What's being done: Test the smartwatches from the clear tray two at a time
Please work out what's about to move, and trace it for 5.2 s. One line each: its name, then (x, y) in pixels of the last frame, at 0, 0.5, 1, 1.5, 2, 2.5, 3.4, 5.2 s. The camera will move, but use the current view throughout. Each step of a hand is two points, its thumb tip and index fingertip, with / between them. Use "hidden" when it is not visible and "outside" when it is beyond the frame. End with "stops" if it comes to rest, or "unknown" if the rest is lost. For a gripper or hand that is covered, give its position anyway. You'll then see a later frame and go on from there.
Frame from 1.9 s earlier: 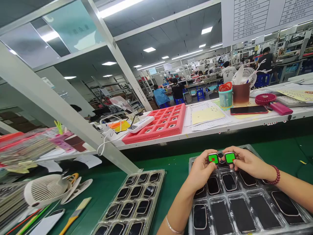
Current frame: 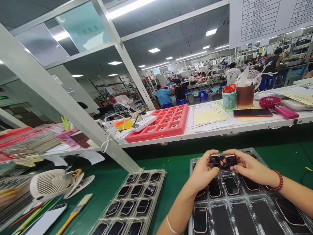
square smartwatch with metal rim: (215, 161) (203, 148) (217, 161) (217, 161) (217, 162) (217, 162) (217, 162) hidden
square smartwatch with metal rim: (231, 160) (239, 146) (236, 159) (235, 161) (235, 161) (236, 161) (234, 162) hidden
left hand: (220, 172)/(219, 154) (199, 144)/(213, 149) (221, 169)/(222, 154) (221, 168)/(221, 153) (222, 169)/(223, 156) stops
right hand: (233, 169)/(223, 154) (241, 142)/(231, 151) (231, 167)/(225, 156) (232, 167)/(226, 159) (232, 168)/(227, 160) (233, 168)/(226, 160) (235, 169)/(225, 161) unknown

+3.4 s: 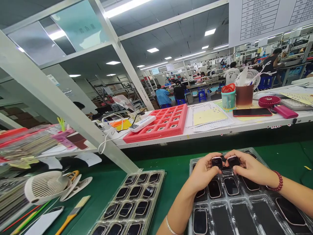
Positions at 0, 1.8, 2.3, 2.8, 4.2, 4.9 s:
square smartwatch with metal rim: (217, 163) hidden (211, 160) (207, 161) (209, 173) (212, 160)
square smartwatch with metal rim: (234, 162) hidden (231, 223) (229, 203) hidden (239, 152)

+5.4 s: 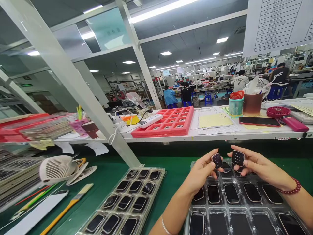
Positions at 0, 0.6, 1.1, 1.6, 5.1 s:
square smartwatch with metal rim: (217, 161) (221, 168) (222, 168) (222, 168) hidden
square smartwatch with metal rim: (238, 158) (238, 165) (238, 166) (237, 166) hidden
left hand: (218, 163)/(218, 149) (223, 170)/(222, 155) (224, 172)/(223, 157) (224, 171)/(223, 158) (191, 183)/(194, 176)
right hand: (242, 160)/(231, 147) (242, 170)/(230, 157) (241, 171)/(229, 159) (239, 170)/(228, 157) (249, 169)/(237, 159)

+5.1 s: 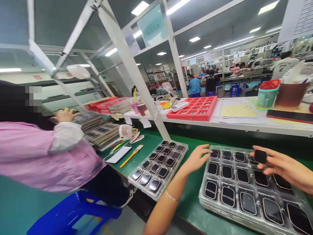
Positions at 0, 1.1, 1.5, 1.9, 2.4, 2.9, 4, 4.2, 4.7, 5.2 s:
square smartwatch with metal rim: (214, 153) (235, 147) (235, 148) (234, 151) (233, 150) (234, 151) (234, 151) (233, 149) (233, 152) (234, 149)
square smartwatch with metal rim: (260, 156) (252, 150) (251, 150) (256, 153) (254, 154) (253, 154) (254, 153) (252, 153) (254, 156) (253, 152)
left hand: (207, 157)/(210, 153) (235, 145)/(239, 142) (236, 153)/(239, 144) (237, 148)/(239, 148) (237, 152)/(239, 149) (237, 153)/(240, 149) (235, 152)/(240, 148) (236, 155)/(239, 146) (237, 146)/(240, 148) (238, 154)/(240, 145)
right hand: (263, 156)/(253, 147) (255, 150)/(246, 144) (250, 152)/(244, 145) (252, 149)/(247, 150) (250, 153)/(245, 151) (250, 154)/(246, 152) (251, 152)/(246, 150) (250, 157)/(244, 150) (252, 150)/(244, 152) (251, 153)/(245, 146)

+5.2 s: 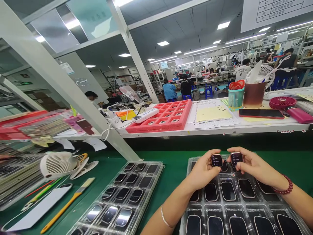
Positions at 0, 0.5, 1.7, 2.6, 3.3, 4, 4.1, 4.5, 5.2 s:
left hand: (221, 168)/(222, 153) (221, 165)/(224, 160) (221, 170)/(223, 159) (220, 167)/(220, 157) (221, 172)/(222, 156) (221, 168)/(222, 159) (220, 168)/(222, 159) (216, 171)/(221, 156) (217, 171)/(221, 156)
right hand: (235, 161)/(227, 153) (234, 162)/(227, 161) (235, 166)/(226, 157) (235, 171)/(224, 159) (234, 166)/(226, 157) (235, 167)/(226, 158) stops

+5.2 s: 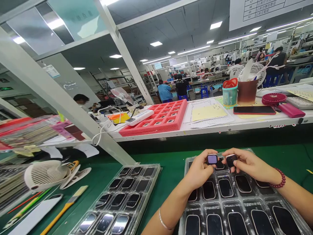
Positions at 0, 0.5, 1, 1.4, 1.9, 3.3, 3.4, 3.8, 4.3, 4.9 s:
left hand: (214, 170)/(218, 155) (216, 169)/(218, 155) (217, 167)/(217, 154) (218, 167)/(217, 154) (219, 160)/(218, 161) (218, 162)/(218, 155) (217, 161)/(219, 155) (217, 170)/(218, 155) (217, 165)/(216, 157) (219, 169)/(215, 148)
right hand: (233, 165)/(222, 157) (234, 168)/(221, 155) (232, 167)/(222, 156) (231, 165)/(222, 158) (232, 160)/(226, 161) (232, 164)/(226, 160) (232, 163)/(227, 161) (233, 168)/(228, 162) (234, 166)/(224, 157) (233, 167)/(223, 146)

